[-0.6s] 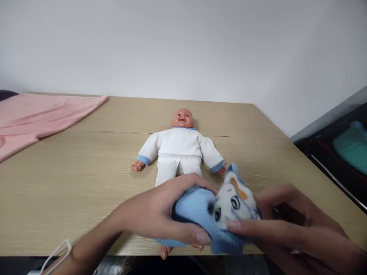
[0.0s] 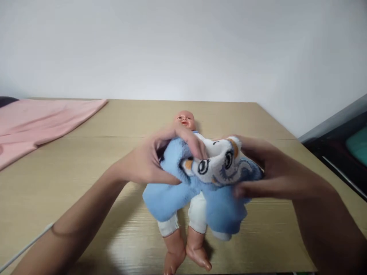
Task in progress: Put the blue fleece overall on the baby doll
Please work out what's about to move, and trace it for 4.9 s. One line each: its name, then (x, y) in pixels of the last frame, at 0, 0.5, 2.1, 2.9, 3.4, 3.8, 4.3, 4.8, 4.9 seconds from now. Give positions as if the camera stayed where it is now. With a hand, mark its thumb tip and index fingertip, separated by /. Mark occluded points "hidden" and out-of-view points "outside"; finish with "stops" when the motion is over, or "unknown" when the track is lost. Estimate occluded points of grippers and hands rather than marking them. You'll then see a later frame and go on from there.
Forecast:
blue fleece overall: (202, 183) (186, 158) (187, 165) (180, 170) (182, 156) (183, 151) (191, 148) (190, 157) (192, 162)
left hand: (191, 200)/(191, 159) (182, 155)/(187, 143) (180, 158)/(183, 155) (169, 157)/(186, 154) (146, 171)/(153, 165) (166, 156)/(157, 160) (176, 156)/(181, 150) (185, 157)/(186, 134) (186, 161)/(187, 137)
right hand: (226, 196)/(209, 145) (195, 151)/(196, 129) (192, 149)/(187, 150) (192, 165)/(173, 150) (198, 152)/(186, 141) (199, 174)/(185, 157) (208, 174)/(186, 150) (180, 196)/(174, 149) (179, 193)/(175, 154)

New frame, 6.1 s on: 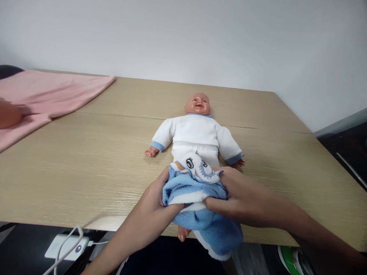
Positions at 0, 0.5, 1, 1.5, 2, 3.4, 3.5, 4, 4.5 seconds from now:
blue fleece overall: (198, 199) (194, 196) (194, 210) (198, 232) (197, 223) (196, 204) (197, 204) (197, 208) (196, 201)
left hand: (187, 196)/(189, 174) (180, 184)/(184, 173) (182, 203)/(181, 190) (186, 229)/(188, 209) (191, 227)/(184, 199) (171, 197)/(177, 186) (170, 197)/(176, 186) (170, 198)/(177, 191) (168, 185)/(173, 180)
right hand: (205, 199)/(215, 199) (195, 188)/(200, 191) (198, 206)/(211, 212) (205, 225)/(189, 193) (203, 215)/(190, 186) (196, 191)/(196, 189) (196, 191)/(195, 190) (196, 189)/(193, 192) (193, 188)/(200, 193)

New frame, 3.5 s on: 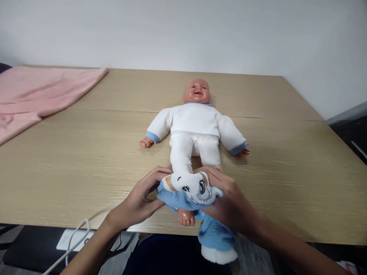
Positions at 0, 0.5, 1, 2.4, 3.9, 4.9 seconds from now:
blue fleece overall: (196, 202) (196, 207) (196, 199) (214, 189) (210, 191) (213, 175)
left hand: (168, 196)/(174, 184) (168, 196)/(174, 190) (166, 183)/(171, 178) (223, 173)/(213, 165) (206, 176)/(210, 181) (200, 178)/(203, 174)
right hand: (196, 188)/(194, 188) (195, 186)/(192, 190) (192, 187)/(200, 191) (228, 180)/(228, 154) (237, 210)/(206, 182) unknown

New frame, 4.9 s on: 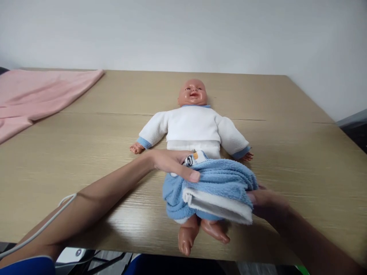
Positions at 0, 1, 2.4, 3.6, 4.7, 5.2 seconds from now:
blue fleece overall: (209, 189) (224, 210) (222, 223) (222, 204) (212, 207) (203, 203)
left hand: (194, 195)/(200, 187) (220, 206)/(220, 195) (213, 214)/(222, 187) (215, 203)/(226, 185) (202, 209)/(199, 178) (171, 192)/(170, 180)

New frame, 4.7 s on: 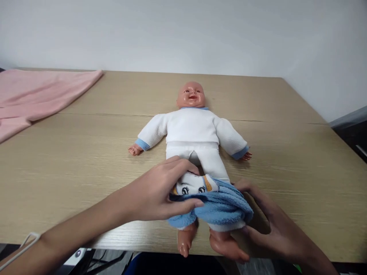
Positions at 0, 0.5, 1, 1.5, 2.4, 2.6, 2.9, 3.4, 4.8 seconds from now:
baby doll in white outfit: (193, 144) (193, 144) (193, 144) (193, 144) (193, 144) (193, 144) (193, 144) (193, 144) (196, 116)
blue fleece overall: (211, 205) (203, 201) (197, 183) (193, 175) (194, 170) (195, 171) (195, 169) (197, 168) (198, 156)
left hand: (202, 206)/(198, 177) (172, 191)/(170, 179) (170, 156)/(171, 154) (178, 139)/(171, 143) (175, 132)/(171, 140) (169, 142)/(168, 145) (167, 141)/(166, 144) (173, 134)/(173, 136) (171, 124)/(173, 126)
right hand: (234, 223)/(230, 198) (228, 188)/(231, 188) (216, 157)/(218, 158) (216, 155)/(218, 157) (208, 133)/(214, 137) (214, 144)/(220, 151) (225, 136)/(219, 139) (218, 137)/(219, 139) (224, 126)/(215, 124)

